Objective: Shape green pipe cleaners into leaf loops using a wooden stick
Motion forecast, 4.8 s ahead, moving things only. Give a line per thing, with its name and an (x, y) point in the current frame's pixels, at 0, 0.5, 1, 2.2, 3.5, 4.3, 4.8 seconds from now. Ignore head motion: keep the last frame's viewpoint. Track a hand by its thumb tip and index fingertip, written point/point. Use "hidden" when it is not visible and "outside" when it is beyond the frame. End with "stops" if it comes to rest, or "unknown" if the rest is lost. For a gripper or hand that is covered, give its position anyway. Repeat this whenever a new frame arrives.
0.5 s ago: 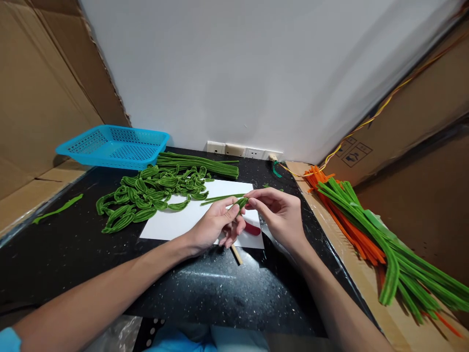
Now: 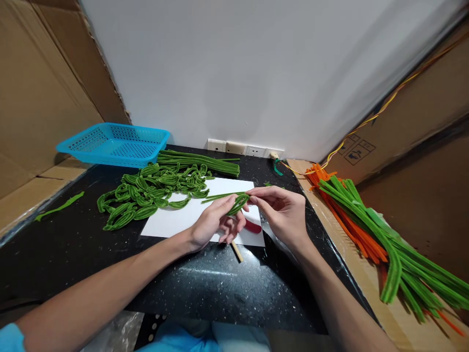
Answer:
green pipe cleaner leaf loop: (239, 203) (238, 205) (240, 210) (242, 213) (239, 203) (241, 209) (238, 205)
left hand: (239, 197)/(247, 209) (236, 193)/(249, 210) (247, 208)/(252, 211) (255, 217)/(247, 216) (246, 203)/(238, 202) (251, 211)/(249, 215) (249, 208)/(246, 207)
right hand: (250, 198)/(250, 196) (251, 197)/(250, 194) (251, 197)/(248, 194) (243, 203)/(242, 201) (240, 207)/(242, 206) (245, 198)/(243, 201) (241, 200)/(242, 197)

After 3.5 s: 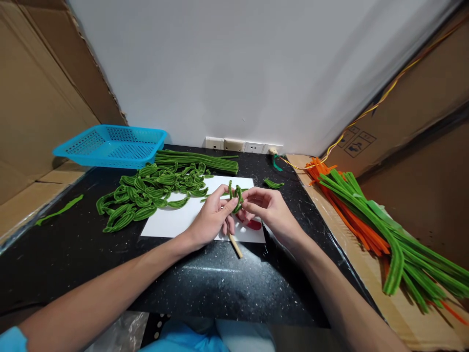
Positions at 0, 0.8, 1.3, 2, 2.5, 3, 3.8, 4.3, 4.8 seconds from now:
green pipe cleaner leaf loop: (237, 199) (239, 206) (236, 202) (235, 203) (237, 202) (236, 203) (235, 205) (238, 209) (240, 204)
left hand: (245, 199)/(237, 199) (250, 208)/(248, 211) (248, 205)/(245, 204) (250, 209)/(246, 210) (250, 205)/(247, 204) (248, 207)/(245, 205) (249, 207)/(245, 208) (251, 213)/(245, 213) (245, 204)/(249, 209)
right hand: (238, 204)/(241, 203) (243, 194)/(242, 198) (239, 196)/(240, 194) (245, 201)/(237, 199) (240, 199)/(238, 189) (238, 206)/(235, 197) (242, 206)/(235, 197) (239, 211)/(238, 205) (246, 206)/(240, 194)

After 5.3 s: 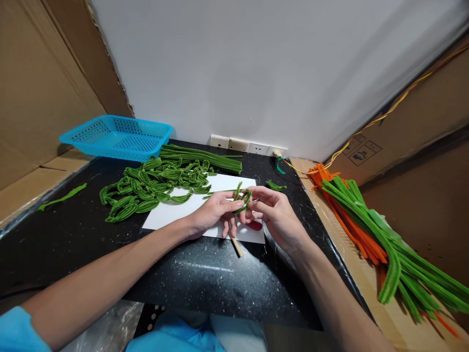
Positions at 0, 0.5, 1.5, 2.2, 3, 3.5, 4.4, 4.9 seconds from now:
left hand: (249, 203)/(249, 207) (250, 203)/(246, 207) (251, 207)/(246, 205) (252, 208)/(247, 210) (247, 204)/(245, 218) (251, 206)/(249, 218) (255, 206)/(247, 224) (250, 211)/(243, 228)
right hand: (245, 204)/(243, 193) (242, 201)/(243, 199) (245, 198)/(240, 198) (246, 197)/(240, 200) (244, 198)/(242, 195) (249, 200)/(250, 204) (251, 196)/(253, 200) (251, 200)/(253, 206)

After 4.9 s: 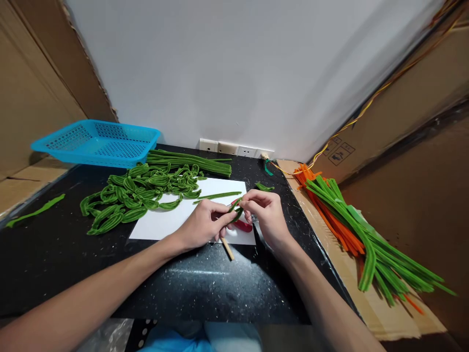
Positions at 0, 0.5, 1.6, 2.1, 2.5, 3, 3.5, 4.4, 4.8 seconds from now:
left hand: (240, 214)/(234, 230) (241, 218)/(239, 228) (239, 202)/(235, 203) (240, 202)/(238, 205) (245, 213)/(243, 209) (244, 214)/(239, 216) (243, 210)/(235, 212) (243, 213)/(238, 214) (244, 212)/(235, 211)
right hand: (240, 202)/(242, 208) (241, 211)/(241, 215) (235, 196)/(235, 202) (238, 199)/(234, 200) (238, 199)/(236, 202) (242, 198)/(232, 194) (238, 201)/(237, 196) (237, 201)/(234, 200) (239, 204)/(238, 204)

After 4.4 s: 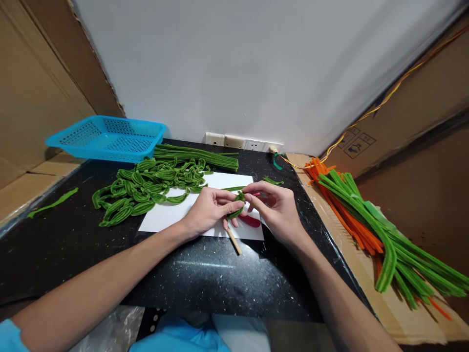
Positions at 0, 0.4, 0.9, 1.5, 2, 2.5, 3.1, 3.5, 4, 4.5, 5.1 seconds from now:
green pipe cleaner leaf loop: (237, 204) (238, 205) (242, 206) (239, 194) (240, 197) (240, 195) (235, 200) (235, 200) (235, 197) (236, 198) (241, 204)
left hand: (252, 208)/(246, 209) (253, 207)/(242, 206) (250, 219)/(249, 204) (252, 207)/(246, 208) (251, 211)/(245, 216) (246, 196)/(243, 195) (245, 198)/(241, 197) (241, 195)/(237, 197) (245, 199)/(240, 198) (246, 199)/(246, 206) (252, 204)/(246, 223)
right hand: (245, 195)/(242, 194) (247, 198)/(246, 198) (244, 199)/(249, 196) (247, 199)/(246, 181) (242, 210)/(242, 187) (243, 204)/(248, 194) (241, 199)/(241, 195) (239, 198)/(239, 193) (241, 196)/(243, 191) (240, 197)/(242, 189) (244, 201)/(242, 180)

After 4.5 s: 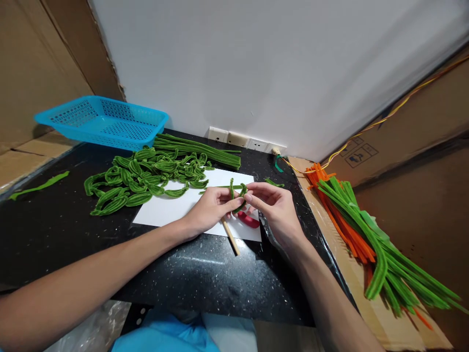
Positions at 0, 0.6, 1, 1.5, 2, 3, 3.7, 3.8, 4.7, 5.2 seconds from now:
green pipe cleaner leaf loop: (239, 198) (245, 204) (247, 200) (240, 197) (235, 194) (228, 199) (228, 198) (226, 194) (245, 206) (235, 205)
left hand: (249, 199)/(248, 206) (257, 205)/(248, 224) (253, 196)/(244, 215) (252, 199)/(243, 208) (251, 195)/(244, 200) (246, 205)/(248, 206) (238, 198)/(242, 200) (240, 196)/(240, 197) (237, 212)/(253, 213) (253, 211)/(254, 214)
right hand: (244, 197)/(245, 189) (248, 202)/(247, 179) (252, 194)/(249, 195) (250, 195)/(246, 198) (248, 201)/(241, 197) (249, 206)/(239, 205) (246, 195)/(244, 202) (249, 196)/(245, 193) (245, 199)/(254, 216) (258, 214)/(256, 226)

